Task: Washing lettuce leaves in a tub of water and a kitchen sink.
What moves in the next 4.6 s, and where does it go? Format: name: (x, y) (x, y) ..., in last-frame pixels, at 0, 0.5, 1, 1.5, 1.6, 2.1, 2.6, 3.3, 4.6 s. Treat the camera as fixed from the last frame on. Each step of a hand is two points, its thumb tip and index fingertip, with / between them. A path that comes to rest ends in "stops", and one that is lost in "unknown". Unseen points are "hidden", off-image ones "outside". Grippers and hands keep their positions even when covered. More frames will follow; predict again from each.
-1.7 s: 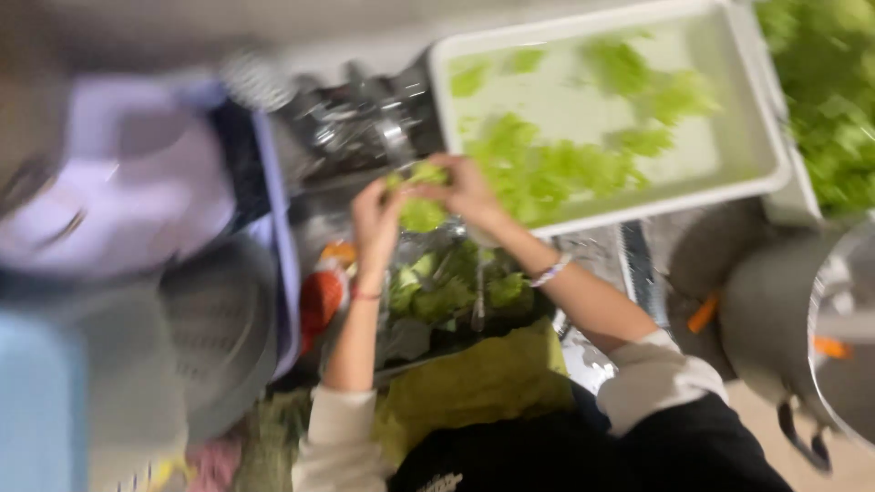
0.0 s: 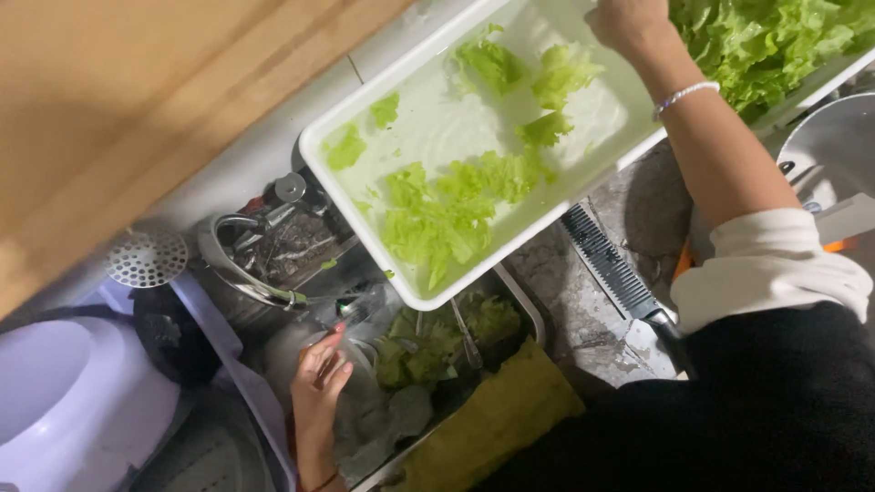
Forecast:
large green lettuce leaf: (489, 63) (489, 63) (489, 63) (487, 50) (488, 56) (390, 152) (352, 266) (342, 274) (343, 286)
left hand: (349, 360)/(339, 332) (339, 352)/(332, 328) (336, 349)/(330, 324) (338, 347)/(332, 321) (336, 346)/(330, 320) (332, 328)/(322, 299) (336, 262)/(328, 255) (326, 260)/(315, 248) (328, 267)/(325, 262)

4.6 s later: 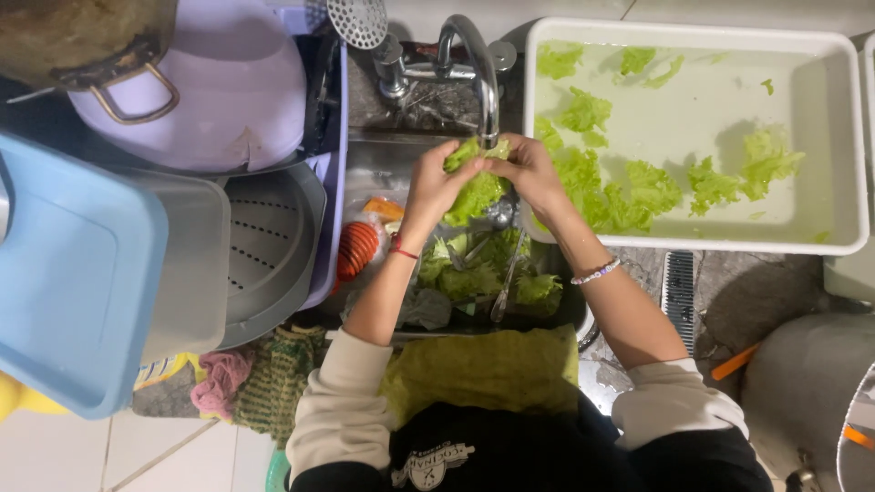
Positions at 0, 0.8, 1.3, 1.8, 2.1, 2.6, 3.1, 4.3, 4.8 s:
large green lettuce leaf: (476, 189) (832, 154) hidden hidden hidden hidden hidden hidden hidden
frilly green lettuce piece: (651, 187) (651, 187) (651, 187) (651, 187) (639, 165) (561, 143) (481, 172) (551, 213) hidden
left hand: (480, 164)/(475, 159) (459, 211)/(467, 181) (438, 220)/(442, 193) (438, 233)/(444, 204) (445, 232)/(451, 202) (459, 193)/(463, 166) (473, 164)/(471, 154) (499, 210)/(509, 193) (475, 226)/(484, 199)
right hand: (483, 160)/(482, 150) outside unknown

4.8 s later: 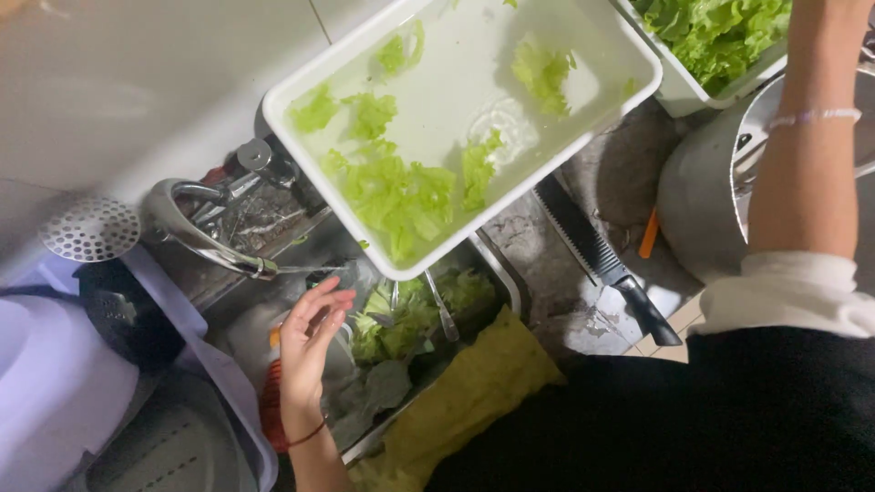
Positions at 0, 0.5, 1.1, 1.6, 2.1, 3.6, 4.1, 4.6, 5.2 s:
small green lettuce piece: hidden hidden (375, 163) (367, 171) (304, 244) (361, 177) hidden hidden hidden
narrow curly lettuce piece: (479, 167) (479, 167) (479, 167) (479, 167) (479, 167) (479, 167) (479, 167) (479, 167) (391, 114)
left hand: (344, 309)/(336, 279) (334, 319)/(327, 291) (328, 319)/(323, 291) (336, 307)/(332, 279) (303, 242)/(295, 230) (311, 273)/(302, 251) (301, 293)/(298, 273) (302, 299)/(300, 281) (296, 307)/(290, 285)

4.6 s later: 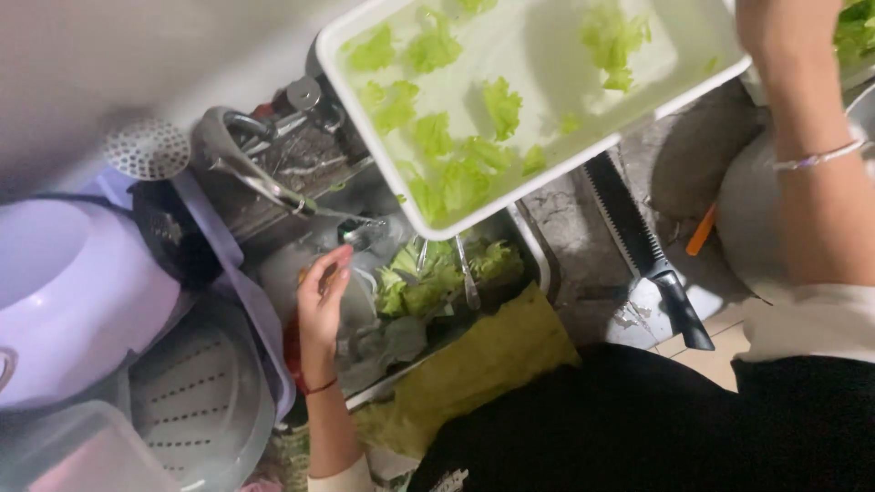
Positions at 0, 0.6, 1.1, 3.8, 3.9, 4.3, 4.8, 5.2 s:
narrow curly lettuce piece: (502, 107) (465, 99) (294, 185) hidden hidden hidden hidden hidden
small green lettuce piece: (432, 134) (432, 134) (432, 134) (432, 134) (432, 134) (432, 134) (393, 99) (322, 177)
left hand: (345, 271)/(345, 252) (339, 277)/(335, 255) (338, 167)/(336, 150) (341, 252)/(337, 234) (341, 249)/(338, 231) (344, 241)/(341, 220) (344, 234)/(340, 213) (341, 177)/(326, 154)

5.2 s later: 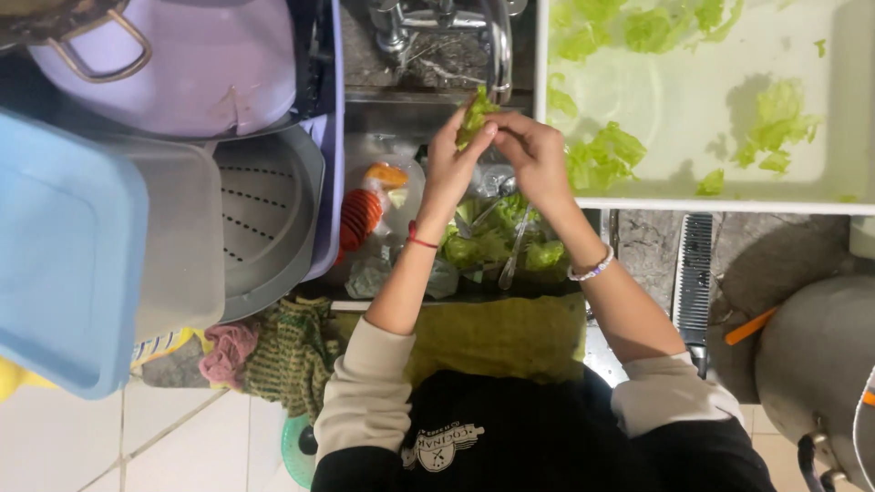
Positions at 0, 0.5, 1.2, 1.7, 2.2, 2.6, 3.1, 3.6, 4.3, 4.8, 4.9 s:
small green lettuce piece: (476, 116) (491, 129) (600, 146) hidden hidden hidden hidden hidden hidden hidden hidden
ruffled green lettuce piece: (654, 30) (654, 30) (654, 30) (654, 30) (654, 30) (654, 30) (654, 30) (654, 30) (643, 65) (500, 115) (500, 115)
left hand: (493, 126)/(484, 97) (488, 124)/(482, 117) (498, 190)/(498, 139) (459, 204)/(464, 173) (472, 199)/(476, 167) (479, 198)/(482, 165) (475, 200)/(477, 169) (478, 198)/(482, 170) (472, 187)/(475, 160) (491, 108)/(489, 102) (489, 107)/(488, 102)
right hand: (495, 136)/(489, 118) (501, 129)/(505, 112) (606, 144)/(606, 129) unknown

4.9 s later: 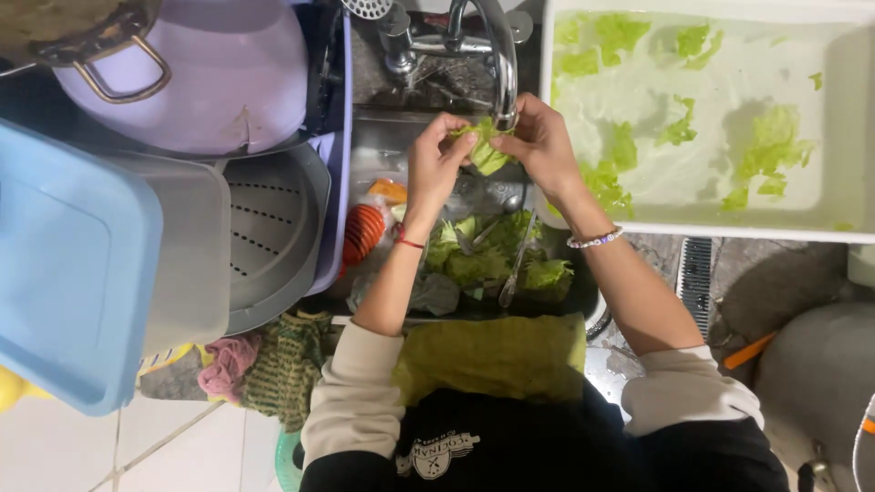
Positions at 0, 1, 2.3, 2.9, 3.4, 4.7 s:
pale green lettuce leaf: (772, 144) (772, 144) (772, 144) (746, 116) (772, 65) (546, 125)
left hand: (475, 136)/(474, 131) (484, 163)/(477, 133) (450, 203)/(452, 180) (461, 203)/(464, 181) (465, 188)/(468, 165) (496, 151)/(495, 138)
right hand: (488, 143)/(499, 125) (488, 151)/(490, 140) unknown

